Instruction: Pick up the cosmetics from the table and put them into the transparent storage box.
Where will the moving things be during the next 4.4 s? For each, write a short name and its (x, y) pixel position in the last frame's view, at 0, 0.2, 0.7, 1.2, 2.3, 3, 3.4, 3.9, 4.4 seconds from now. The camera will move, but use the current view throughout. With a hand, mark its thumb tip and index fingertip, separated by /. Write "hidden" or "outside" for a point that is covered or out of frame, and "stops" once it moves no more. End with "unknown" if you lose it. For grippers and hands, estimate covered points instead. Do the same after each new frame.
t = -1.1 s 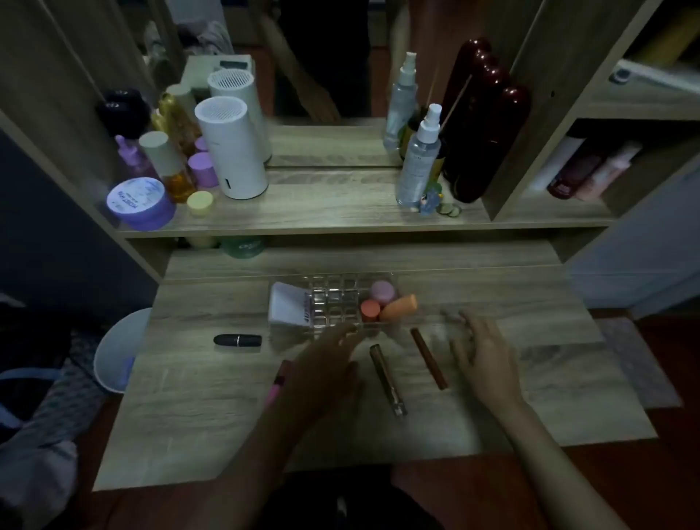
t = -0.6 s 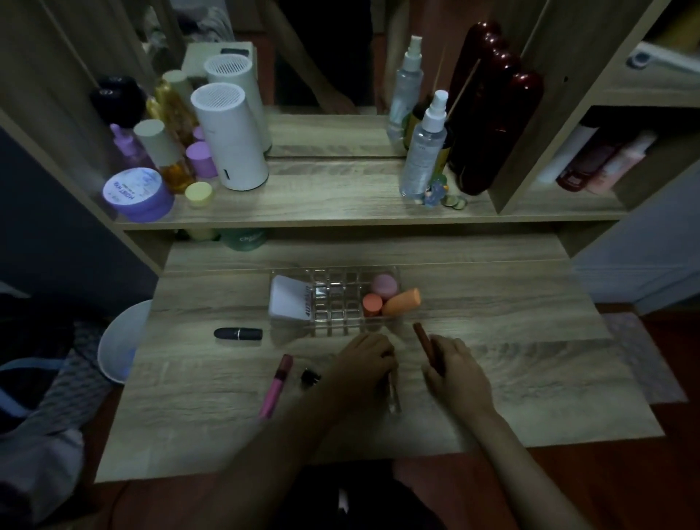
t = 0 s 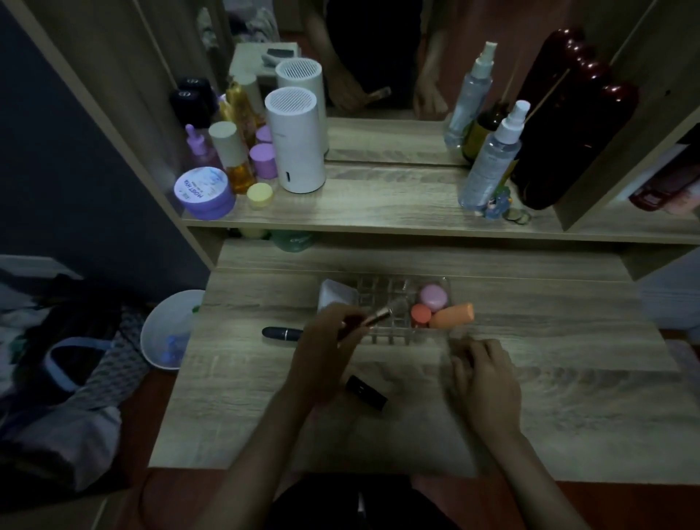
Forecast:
gold cosmetic tube with clear cap: (364, 322) (355, 271) (368, 263) (374, 273) stops
slim reddish-brown lipstick: (476, 365) (474, 364) (457, 383) (390, 281) stops
pink lip gloss tube: (321, 390) (321, 390) (321, 390) (321, 390) (321, 390) (344, 334) (424, 275) (410, 276) (400, 281)
black bullet-shaped lipstick: (283, 333) (283, 333) (283, 333) (283, 333) (288, 336) (287, 335) (318, 317) (356, 289) (361, 293)
left hand: (365, 325)/(367, 316) (354, 282)/(357, 255) (369, 271)/(369, 252) (377, 279)/(372, 264) (285, 330)/(289, 307) (290, 338)/(289, 329) (324, 322)/(322, 307) (363, 297)/(362, 280) (366, 302)/(368, 285)
right hand: (458, 366)/(464, 349) (471, 370)/(475, 342) (441, 381)/(450, 346) (400, 275)/(398, 270) (338, 355)/(328, 342) (376, 323)/(372, 314) (424, 270)/(427, 262) (411, 271)/(413, 260) (402, 286)/(401, 265)

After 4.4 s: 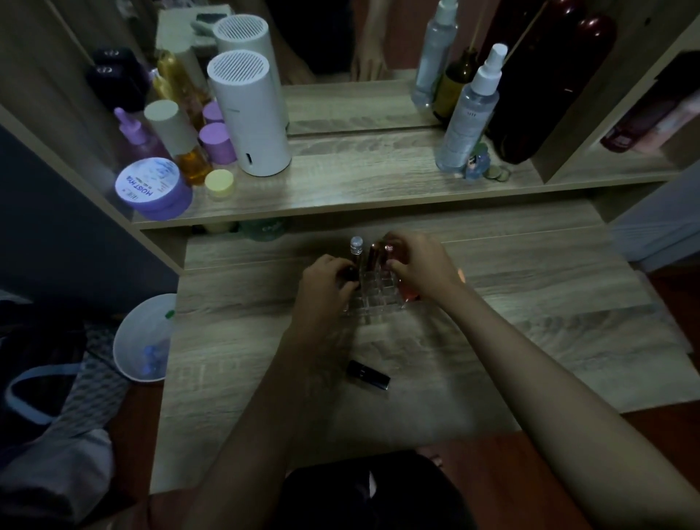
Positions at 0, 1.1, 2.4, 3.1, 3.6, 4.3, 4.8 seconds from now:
black rectangular lipstick: (369, 376) (385, 273) (374, 273) stops
left hand: (354, 283)/(353, 266) (359, 284)/(358, 268) (377, 242)/(378, 221) (375, 243)/(377, 230) (354, 252)/(358, 230) (357, 250)/(358, 229) (294, 266)/(291, 260)
right hand: (390, 261)/(386, 239) (396, 276)/(386, 259) (397, 254)/(383, 232) (392, 250)/(381, 237) (376, 271)/(375, 257) (379, 276)/(367, 261) (467, 238)/(461, 234)

